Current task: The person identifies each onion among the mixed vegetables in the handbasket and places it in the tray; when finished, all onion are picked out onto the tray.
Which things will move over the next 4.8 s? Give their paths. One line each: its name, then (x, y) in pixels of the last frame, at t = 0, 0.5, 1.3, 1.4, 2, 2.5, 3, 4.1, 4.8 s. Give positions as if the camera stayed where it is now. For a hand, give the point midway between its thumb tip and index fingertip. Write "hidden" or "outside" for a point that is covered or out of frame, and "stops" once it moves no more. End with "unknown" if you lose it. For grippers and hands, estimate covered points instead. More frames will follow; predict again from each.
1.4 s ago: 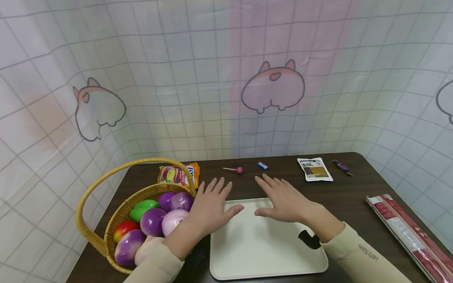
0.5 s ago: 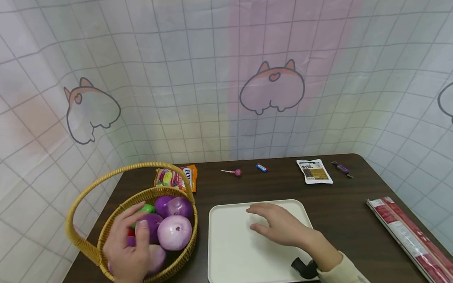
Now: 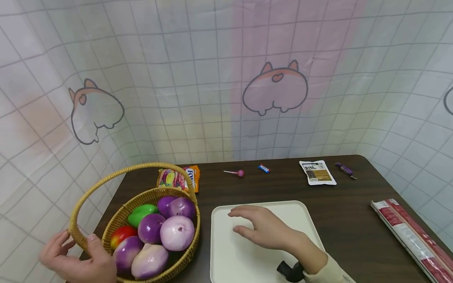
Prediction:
wicker handbasket: (151, 234) (153, 232) (158, 229) stops
purple onion with pale base: (177, 233) (177, 233) (177, 233) (182, 228) (182, 230) (184, 233) (183, 233) (216, 214) (234, 204)
left hand: (83, 230) (110, 216) (123, 223) stops
right hand: (231, 218) (214, 215) (186, 218) (185, 220) (181, 225) (191, 212) (179, 228) (214, 212) (233, 201)

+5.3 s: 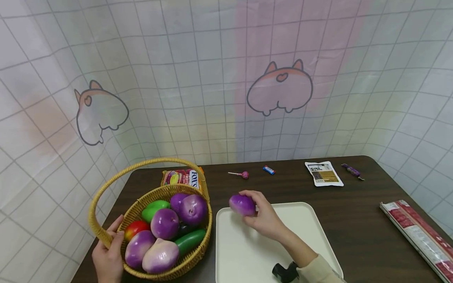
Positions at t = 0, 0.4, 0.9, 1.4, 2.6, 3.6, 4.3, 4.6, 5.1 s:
purple onion with pale base: (243, 205) (243, 211) (241, 215) (237, 220) (232, 221) stops
right hand: (240, 204) (237, 209) (234, 210) (233, 214) (231, 216) (226, 205) (184, 226) (165, 238) (154, 251)

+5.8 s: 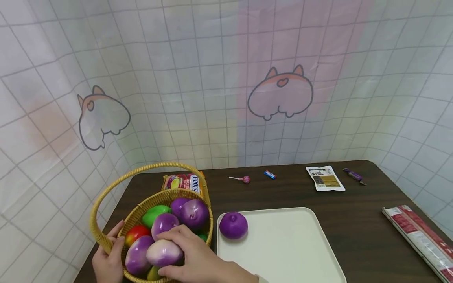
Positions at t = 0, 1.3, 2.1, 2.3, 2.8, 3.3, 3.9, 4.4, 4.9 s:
cream and purple onion: (165, 253) (234, 217) (256, 208) (262, 207) (268, 214) (265, 220) (266, 225) stops
right hand: (161, 249) (230, 210) (251, 202) (255, 203) (261, 208) (259, 213) (260, 218) stops

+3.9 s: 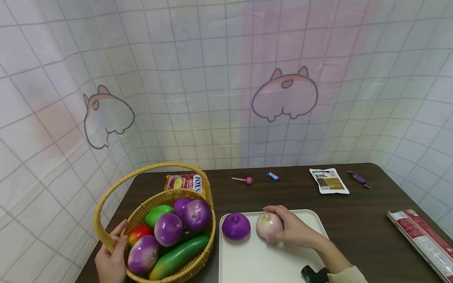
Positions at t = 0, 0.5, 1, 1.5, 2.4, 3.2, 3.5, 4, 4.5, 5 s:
right hand: (263, 220) (262, 221) (261, 220) (266, 214) (235, 224) (182, 239) (168, 244) (156, 243) (144, 246) (136, 253)

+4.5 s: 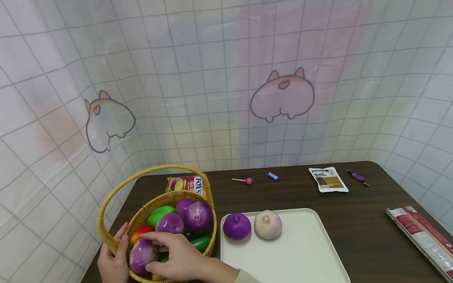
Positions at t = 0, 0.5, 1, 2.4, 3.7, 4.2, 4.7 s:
white-topped purple onion: (144, 256) (144, 258) (145, 258) (180, 256) (262, 243) (294, 225) (322, 212)
right hand: (147, 246) (139, 253) (143, 250) (179, 249) (261, 238) (294, 219) (321, 207)

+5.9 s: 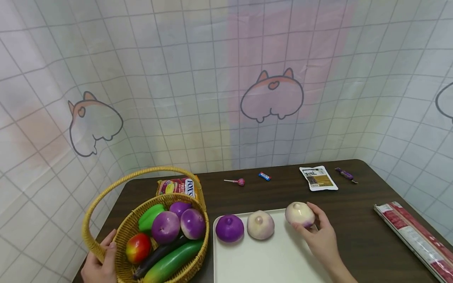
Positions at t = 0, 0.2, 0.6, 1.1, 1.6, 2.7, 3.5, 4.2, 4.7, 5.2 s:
white-topped purple onion: (300, 216) (297, 219) (297, 221) (293, 221) stops
right hand: (296, 210) (294, 212) (294, 214) (292, 215) (291, 216) (302, 206) (224, 218) (196, 217) (188, 220) (185, 220)

